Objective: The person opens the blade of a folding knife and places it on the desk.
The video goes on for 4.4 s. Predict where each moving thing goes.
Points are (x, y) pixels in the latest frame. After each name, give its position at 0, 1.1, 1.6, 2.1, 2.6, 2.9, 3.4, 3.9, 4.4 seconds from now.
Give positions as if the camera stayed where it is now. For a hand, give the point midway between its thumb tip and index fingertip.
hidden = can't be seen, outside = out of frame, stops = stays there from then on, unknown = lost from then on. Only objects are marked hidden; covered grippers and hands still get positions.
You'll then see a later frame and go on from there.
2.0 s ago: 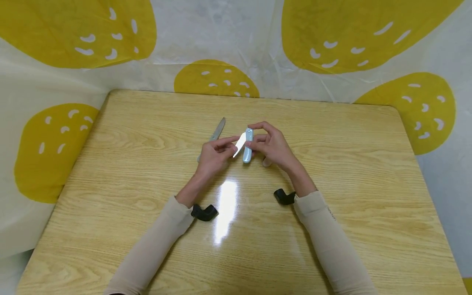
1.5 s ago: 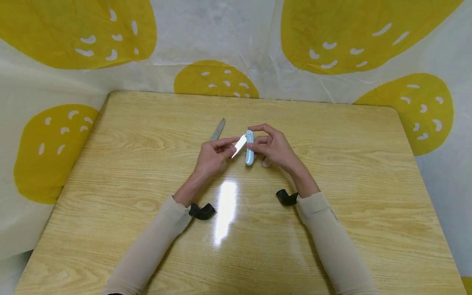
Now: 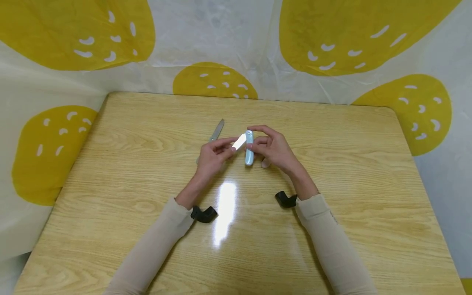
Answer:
left hand: (241, 144) (232, 138) (231, 132) stops

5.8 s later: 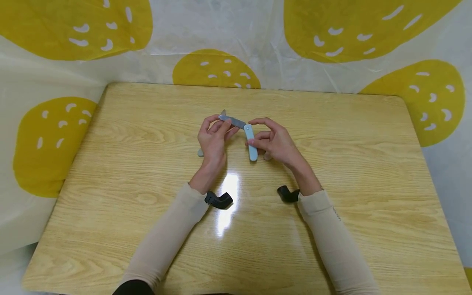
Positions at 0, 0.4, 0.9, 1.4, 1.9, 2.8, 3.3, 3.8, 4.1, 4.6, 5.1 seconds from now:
light blue folding knife: (249, 130) (249, 130) (248, 132) (247, 134) (246, 137) (246, 141) (246, 143) (248, 136) (247, 133) (244, 137) (240, 141)
left hand: (230, 117) (230, 117) (231, 117) (232, 117) (235, 117) (240, 119) (244, 118) (251, 137) (249, 141) (244, 146) (239, 149)
right hand: (254, 132) (255, 131) (254, 134) (254, 136) (254, 139) (253, 143) (250, 140) (255, 134) (254, 131) (258, 123) (255, 126)

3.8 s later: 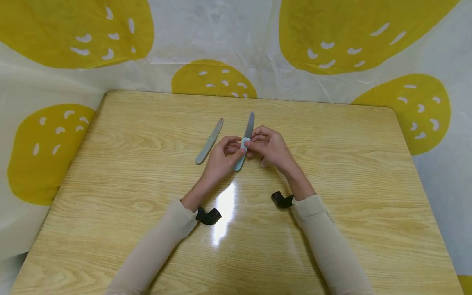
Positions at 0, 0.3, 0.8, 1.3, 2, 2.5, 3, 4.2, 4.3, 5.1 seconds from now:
light blue folding knife: (245, 143) (244, 140) (243, 143) (237, 148) (235, 147) (237, 148) (238, 147) (242, 144) stops
left hand: (248, 144) (246, 148) (241, 152) (236, 155) (235, 155) (236, 154) (238, 152) (266, 159) (266, 159) (267, 164)
right hand: (252, 141) (251, 138) (255, 131) (252, 133) (249, 133) (251, 132) (260, 131) (283, 134) (283, 135) (282, 141)

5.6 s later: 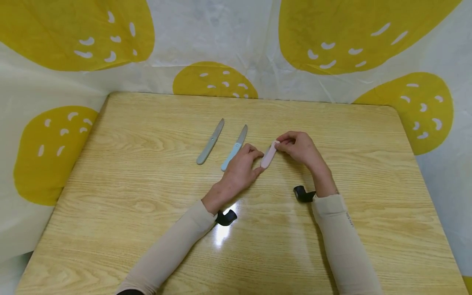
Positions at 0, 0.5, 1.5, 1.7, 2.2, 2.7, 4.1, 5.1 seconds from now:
pink folding knife: (269, 154) (269, 151) (267, 145) (266, 146) (269, 145) (269, 141) stops
left hand: (269, 162) (268, 159) (267, 148) (266, 147) (263, 146) (262, 144) (256, 143) (257, 137)
right hand: (281, 143) (280, 141) (278, 135) (276, 136) (276, 137) (275, 135) (274, 139) (271, 139)

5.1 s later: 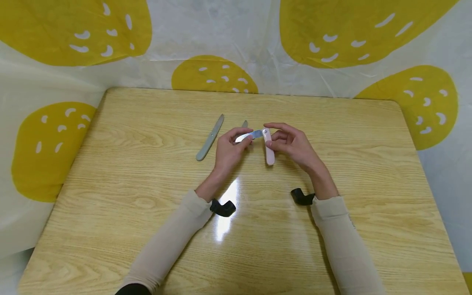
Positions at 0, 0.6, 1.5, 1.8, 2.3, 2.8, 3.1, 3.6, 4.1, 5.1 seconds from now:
pink folding knife: (268, 137) (266, 139) (263, 141) (262, 142) (262, 144) (265, 135) (270, 129) (270, 127) (274, 133) (275, 138)
left hand: (257, 134) (256, 135) (251, 131) (252, 131) (252, 131) (255, 131) (263, 139) (269, 147) (270, 152) (271, 155)
right hand: (272, 135) (270, 137) (268, 142) (268, 143) (267, 145) (269, 135) (274, 128) (275, 126) (279, 118) (277, 119)

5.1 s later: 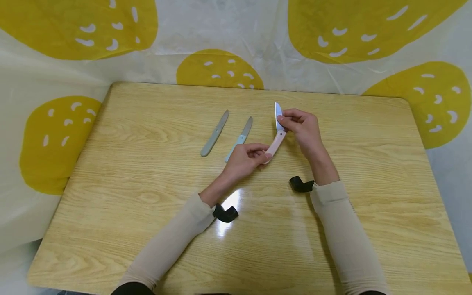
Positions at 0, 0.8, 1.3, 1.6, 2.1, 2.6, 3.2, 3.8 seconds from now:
pink folding knife: (280, 135) (277, 131) (278, 131) (278, 132) (279, 135) (276, 137) (275, 141) (273, 144)
left hand: (276, 152) (272, 149) (272, 149) (274, 149) (275, 154) (275, 156) (273, 159) (272, 161)
right hand: (283, 115) (289, 113) (291, 116) (291, 115) (292, 113) (292, 116) (289, 121) (288, 125)

